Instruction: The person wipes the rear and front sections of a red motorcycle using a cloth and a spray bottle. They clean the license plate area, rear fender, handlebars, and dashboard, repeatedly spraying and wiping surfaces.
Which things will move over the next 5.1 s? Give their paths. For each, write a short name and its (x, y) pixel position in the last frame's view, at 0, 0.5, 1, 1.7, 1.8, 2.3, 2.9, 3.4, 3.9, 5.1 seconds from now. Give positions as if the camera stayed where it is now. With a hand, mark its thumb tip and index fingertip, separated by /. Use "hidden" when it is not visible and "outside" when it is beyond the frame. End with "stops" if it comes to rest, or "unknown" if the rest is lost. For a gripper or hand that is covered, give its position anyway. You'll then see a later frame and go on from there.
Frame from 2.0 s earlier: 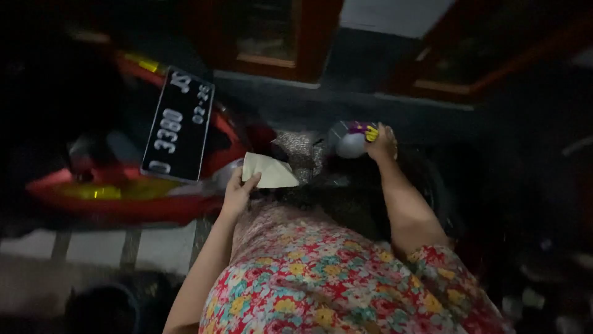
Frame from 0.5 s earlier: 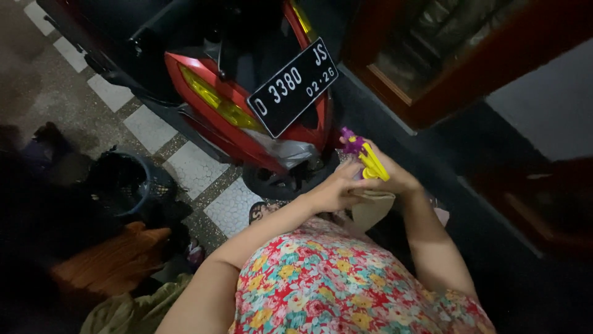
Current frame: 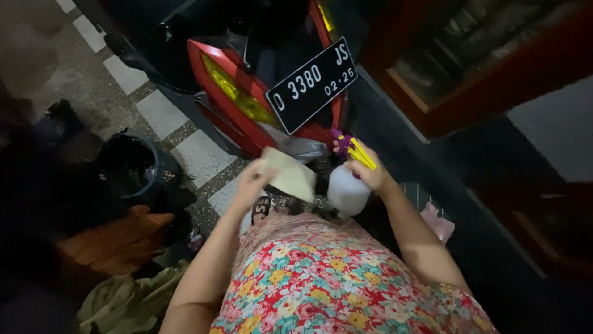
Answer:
pale yellow cloth: (290, 174) (227, 158) (232, 156) (220, 162) (220, 165) (203, 162) (182, 158) (192, 157) (232, 157) (315, 127)
spray bottle with yellow and purple trigger: (350, 181) (357, 181) (384, 184) (363, 204) (352, 200) (313, 177) (333, 147) (342, 176) (326, 214) (208, 179)
left hand: (278, 172)/(275, 165) (213, 162)/(209, 155) (218, 159)/(212, 151) (207, 163)/(203, 159) (209, 166)/(205, 162) (192, 163)/(189, 160) (172, 160)/(167, 156) (170, 155)/(167, 135) (237, 187)/(232, 153) (220, 186)/(209, 147)
right hand: (340, 169)/(339, 153) (342, 162)/(343, 150) (372, 154)/(374, 146) (347, 186)/(349, 177) (334, 184)/(336, 174) (299, 147)/(301, 141) (331, 103)/(333, 108) (346, 138)/(347, 137) (319, 197)/(327, 180) (307, 136)/(324, 136)

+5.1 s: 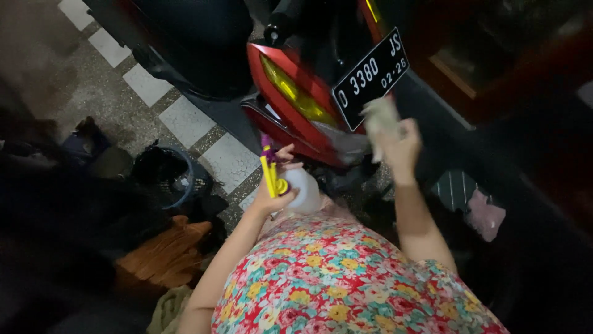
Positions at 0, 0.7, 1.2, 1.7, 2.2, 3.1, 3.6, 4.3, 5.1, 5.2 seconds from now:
pale yellow cloth: (382, 122) (361, 82) (373, 59) (384, 48) (386, 57) (404, 56) (382, 53) (376, 49) (352, 72) (371, 40)
spray bottle with yellow and purple trigger: (289, 184) (283, 179) (302, 176) (310, 175) (323, 169) (321, 168) (321, 167) (318, 170) (312, 170) (311, 168)
left hand: (300, 190)/(288, 151) (301, 182)/(281, 158) (321, 178)/(297, 155) (330, 177)/(306, 153) (340, 174)/(317, 145) (339, 171)/(317, 147) (339, 168)/(315, 145) (336, 171)/(314, 150) (327, 166)/(309, 154) (326, 164)/(310, 154)
right hand: (373, 133)/(391, 130) (352, 94)/(363, 70) (369, 66)/(378, 43) (377, 59)/(386, 36) (379, 65)/(387, 48) (397, 63)/(407, 49) (377, 64)/(387, 45) (361, 70)/(368, 50) (351, 90)/(345, 75) (367, 55)/(380, 35)

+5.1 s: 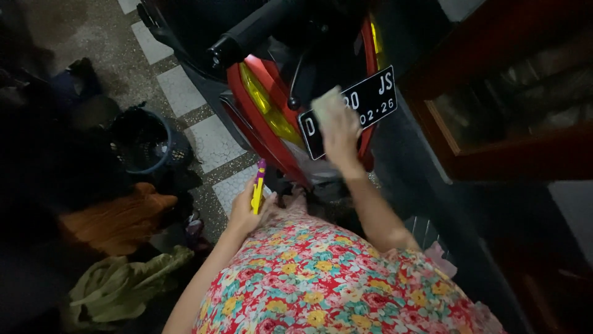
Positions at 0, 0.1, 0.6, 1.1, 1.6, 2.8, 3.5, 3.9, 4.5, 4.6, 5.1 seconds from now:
pale yellow cloth: (328, 107) (357, 79) (355, 57) (287, 66) (356, 52) (302, 82) (269, 66) (283, 64) (280, 65) (300, 66) (366, 43)
spray bottle with yellow and purple trigger: (259, 195) (259, 192) (254, 191) (260, 178) (277, 154) (256, 176) (262, 178) (243, 177) (223, 168) (222, 165) (230, 164)
left hand: (274, 196)/(263, 177) (273, 193)/(263, 178) (271, 190)/(260, 175) (280, 172)/(268, 155) (293, 153)/(276, 149) (274, 169)/(264, 158) (281, 173)/(269, 161) (265, 170)/(256, 156) (242, 162)/(240, 148) (243, 162)/(241, 148) (248, 153)/(244, 142)
right hand: (322, 125)/(320, 108) (350, 93)/(368, 77) (355, 75)/(350, 54) (299, 84)/(285, 75) (367, 68)/(360, 54) (314, 93)/(306, 91) (265, 80)/(263, 56) (297, 73)/(295, 72) (288, 75)/(279, 66) (313, 86)/(321, 85) (366, 56)/(364, 48)

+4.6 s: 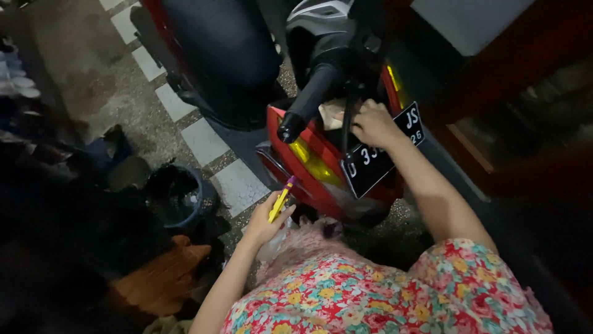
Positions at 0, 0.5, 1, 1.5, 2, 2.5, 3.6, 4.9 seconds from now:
pale yellow cloth: (334, 114) (389, 85) (386, 81) (380, 91) (331, 121) (289, 131) (277, 130) (345, 224)
spray bottle with yellow and purple trigger: (275, 215) (284, 214) (302, 206) (297, 209) (293, 212) (290, 220) (259, 258) (245, 258)
left hand: (296, 211)/(290, 196) (300, 202)/(292, 191) (322, 191)/(312, 183) (314, 197)/(303, 190) (311, 198)/(300, 190) (307, 203)/(294, 195) (273, 245)/(262, 234) (260, 248)/(255, 234)
right hand: (348, 130)/(355, 128) (390, 96)/(387, 89) (383, 90)/(385, 84) (384, 105)/(383, 97) (341, 136)/(347, 134) (305, 133)/(301, 129) (275, 146)/(264, 136) (344, 236)/(333, 226)

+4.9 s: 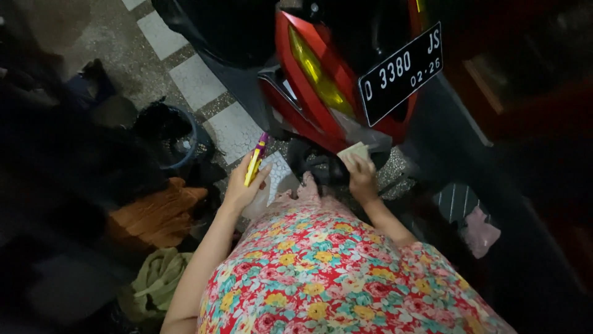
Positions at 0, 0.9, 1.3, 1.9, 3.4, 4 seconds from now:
pale yellow cloth: (354, 155) (297, 37) (336, 86) (329, 63) (410, 135) (412, 108)
spray bottle with yellow and purple trigger: (254, 179) (258, 175) (251, 177) (259, 177) (295, 175) (301, 174)
left hand: (270, 169)/(263, 156) (274, 168)/(266, 154) (265, 169)/(258, 160) (277, 170)/(270, 156) (313, 168)/(306, 155) (318, 169)/(312, 160)
right hand: (352, 168)/(341, 156) (303, 63)/(289, 43) (336, 107)/(335, 84) (326, 76)/(325, 50) (406, 139)/(410, 129) (407, 121)/(412, 108)

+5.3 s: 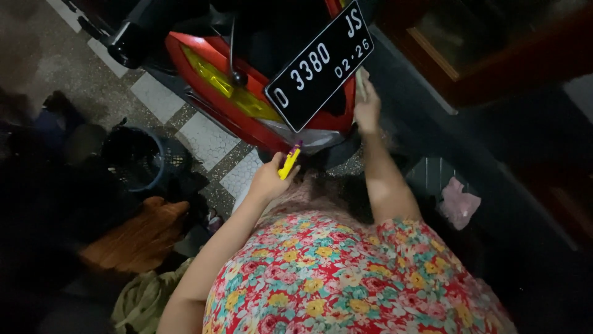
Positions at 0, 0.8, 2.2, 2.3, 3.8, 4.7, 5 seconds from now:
pale yellow cloth: (361, 83) (347, 105) (311, 139) (295, 138) (335, 133) (151, 29) (183, 90)
spray bottle with yellow and purple trigger: (285, 170) (263, 183) (218, 214) (217, 216) (210, 174) (121, 144) (126, 142)
left hand: (299, 171)/(288, 164) (276, 178)/(267, 170) (232, 210)/(226, 202) (230, 212)/(225, 205) (225, 161)/(220, 153) (134, 137)/(139, 127) (144, 141)/(145, 124)
right hand: (358, 95)/(366, 80) (345, 119)/(345, 103) (296, 145)/(303, 133) (283, 147)/(286, 136) (322, 142)/(336, 130) (158, 50)/(131, 30) (185, 104)/(171, 91)

